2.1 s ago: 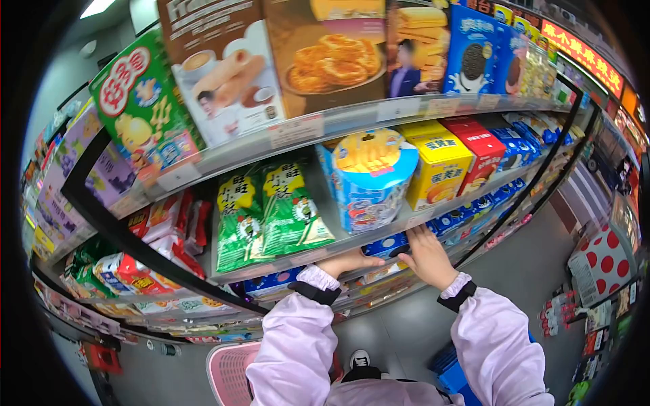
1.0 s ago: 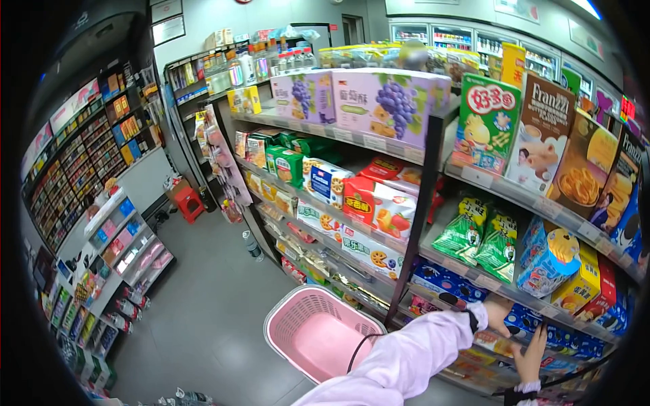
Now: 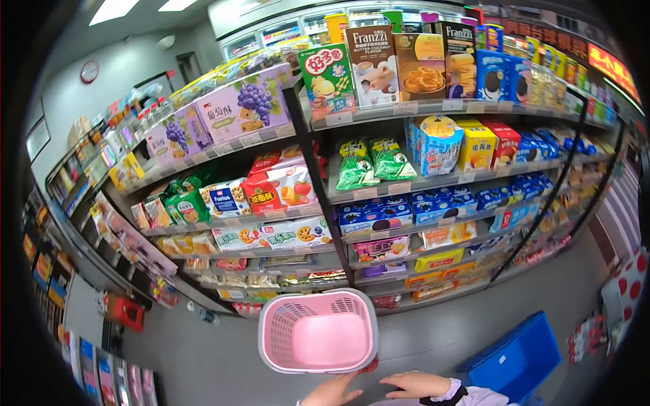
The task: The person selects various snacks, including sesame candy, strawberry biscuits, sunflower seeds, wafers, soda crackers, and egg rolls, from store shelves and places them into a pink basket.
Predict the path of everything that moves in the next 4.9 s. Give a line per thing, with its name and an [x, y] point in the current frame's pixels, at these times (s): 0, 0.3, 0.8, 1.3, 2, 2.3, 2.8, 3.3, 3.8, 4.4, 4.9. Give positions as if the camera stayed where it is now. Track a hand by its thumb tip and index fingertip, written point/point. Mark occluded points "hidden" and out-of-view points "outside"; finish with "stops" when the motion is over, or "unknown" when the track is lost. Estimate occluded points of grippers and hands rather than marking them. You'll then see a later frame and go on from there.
clear pack of yellow sesame candy: [197, 264] [197, 264] [197, 264] [197, 264] hidden hidden hidden hidden hidden [192, 273] [206, 336]
left hand: [359, 394]/[356, 370] outside [193, 396]/[193, 386] [177, 314]/[182, 312] [186, 268]/[190, 265] [186, 268]/[189, 269] [189, 258]/[191, 256] [194, 262]/[196, 260] [186, 261]/[189, 261] [187, 280]/[191, 279] [185, 315]/[207, 323]
right hand: [387, 397]/[381, 381] outside [202, 384]/[203, 377] [197, 292]/[204, 286] [209, 265]/[213, 260] [206, 265]/[210, 261] [221, 281]/[224, 278] [219, 280]/[223, 276] [196, 264]/[202, 263] [194, 286]/[208, 280] [218, 361]/[238, 352]

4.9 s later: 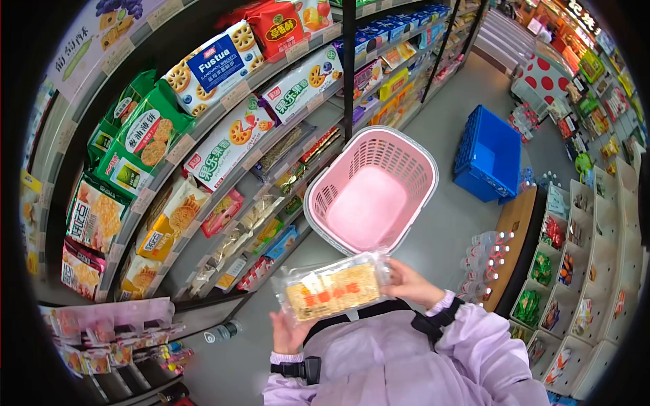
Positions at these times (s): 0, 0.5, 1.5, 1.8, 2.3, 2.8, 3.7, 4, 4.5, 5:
clear pack of yellow sesame candy: [333, 290] [376, 243] [360, 200] [352, 206] [342, 195] stops
small red cracker pack: [222, 212] [222, 212] [222, 212] [222, 212] [222, 212] [243, 217] [292, 229] [366, 201] [374, 227] [370, 217]
left hand: [271, 313]/[296, 291] [338, 268]/[339, 257] [345, 206]/[344, 212] [339, 217]/[338, 221] [351, 195]/[342, 195] [206, 233]/[202, 229] [275, 243]/[251, 236] [355, 203]/[343, 198] [370, 222]/[361, 230] [357, 205]/[353, 204]
right hand: [383, 291]/[377, 258] [420, 238]/[420, 215] [379, 186]/[377, 185] [366, 190]/[362, 186] [369, 193]/[364, 189] [238, 192]/[235, 185] [311, 207]/[308, 193] [383, 185]/[384, 183] [382, 213]/[380, 210] [374, 198]/[372, 196]

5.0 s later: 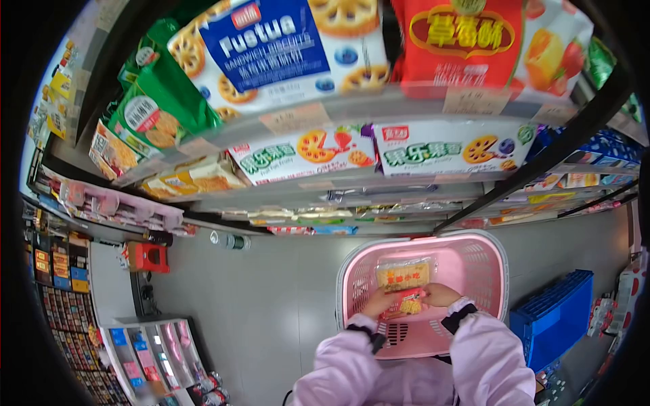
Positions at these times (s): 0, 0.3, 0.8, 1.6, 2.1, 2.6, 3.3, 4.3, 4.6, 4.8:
small red cracker pack: [404, 303] [387, 301] stops
silvery snack bag with blue lettering: [382, 193] [382, 193] [398, 238] [418, 302] [420, 283] stops
left hand: [399, 295]/[400, 286] [307, 215]/[309, 202] [317, 188]/[320, 181] [374, 328]/[377, 312] [399, 307]/[400, 303] [399, 319]/[400, 310] outside outside/[531, 387] [544, 361]/[538, 342] [539, 298]/[534, 276]
right hand: [421, 301]/[423, 294] [436, 208]/[440, 190] [425, 179]/[428, 172] [453, 332]/[455, 324] [451, 296]/[458, 289] [448, 296]/[451, 286] outside outside/[551, 401] [571, 371]/[571, 361] [588, 326]/[586, 315]

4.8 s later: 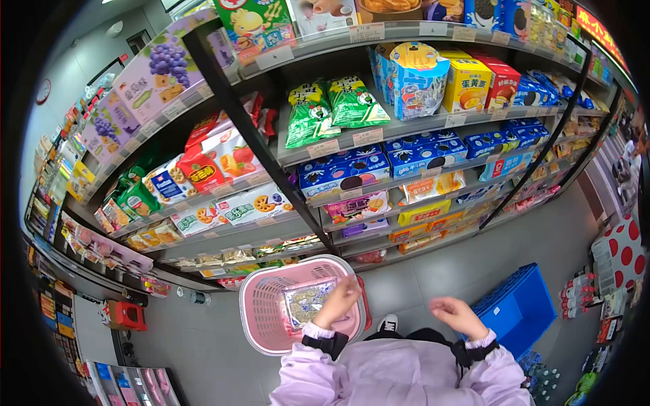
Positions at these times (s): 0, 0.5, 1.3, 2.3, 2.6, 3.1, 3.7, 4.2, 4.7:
pink strawberry biscuit packs: [357, 208] [365, 209] hidden [397, 316] [403, 355] [316, 402] [189, 378] [178, 297] [170, 263]
left hand: [358, 291]/[352, 276] [345, 212]/[331, 206] [339, 212]/[337, 209] [377, 325]/[369, 314] [381, 368]/[371, 349] outside/[289, 399] [184, 389]/[180, 379] [169, 304]/[169, 297] [162, 268]/[162, 262]
right hand: [436, 313]/[432, 303] [387, 208]/[392, 193] [382, 200]/[384, 193] [431, 310]/[429, 304] [439, 349]/[438, 344] [343, 399]/[344, 390] [198, 377]/[202, 370] [185, 294]/[189, 290] [177, 262]/[180, 257]

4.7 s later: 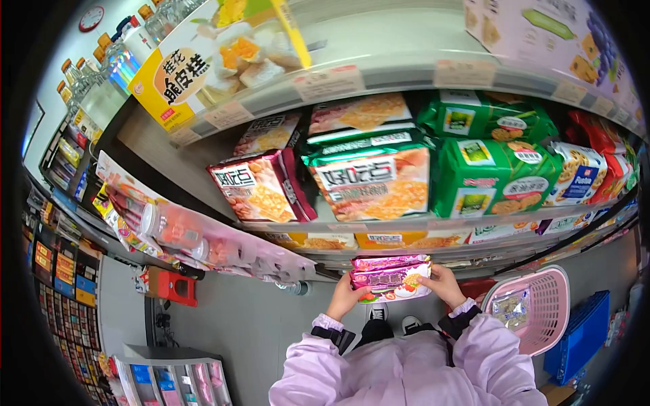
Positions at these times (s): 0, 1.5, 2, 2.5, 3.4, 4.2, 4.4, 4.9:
pink strawberry biscuit packs: [391, 278] [357, 263] hidden hidden hidden hidden hidden hidden
left hand: [370, 287]/[363, 274] [345, 271]/[327, 255] [341, 275]/[329, 256] [407, 337]/[412, 326] [547, 380]/[547, 373] [605, 298]/[602, 294] [609, 290]/[606, 285] [605, 233]/[599, 229]
right hand: [420, 280]/[419, 269] [381, 255]/[384, 248] [356, 260]/[360, 252] [442, 350]/[444, 337] outside/[552, 405] unknown

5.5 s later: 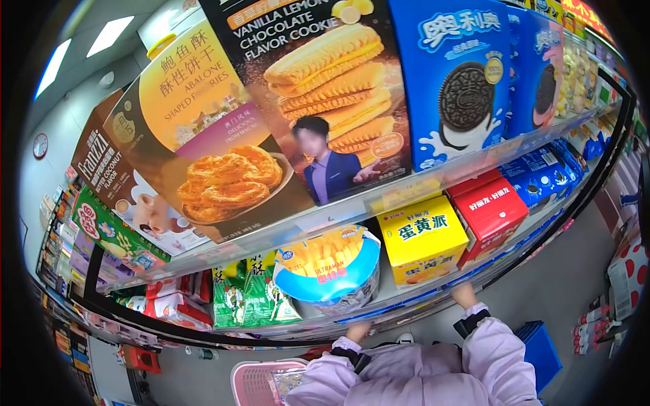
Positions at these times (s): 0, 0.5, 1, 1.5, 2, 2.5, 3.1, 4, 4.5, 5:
orange and white wafer pack: [416, 336] [423, 368] outside outside outside [197, 382] [190, 338] hidden hidden hidden
left hand: [370, 316]/[372, 322] [389, 383]/[387, 375] outside outside outside [184, 386]/[184, 380] [177, 335]/[179, 332] [205, 396]/[207, 390] outside outside
right hand: [447, 282]/[446, 277] [464, 368]/[464, 363] outside outside outside [211, 390]/[213, 384] [199, 338]/[199, 332] outside outside outside

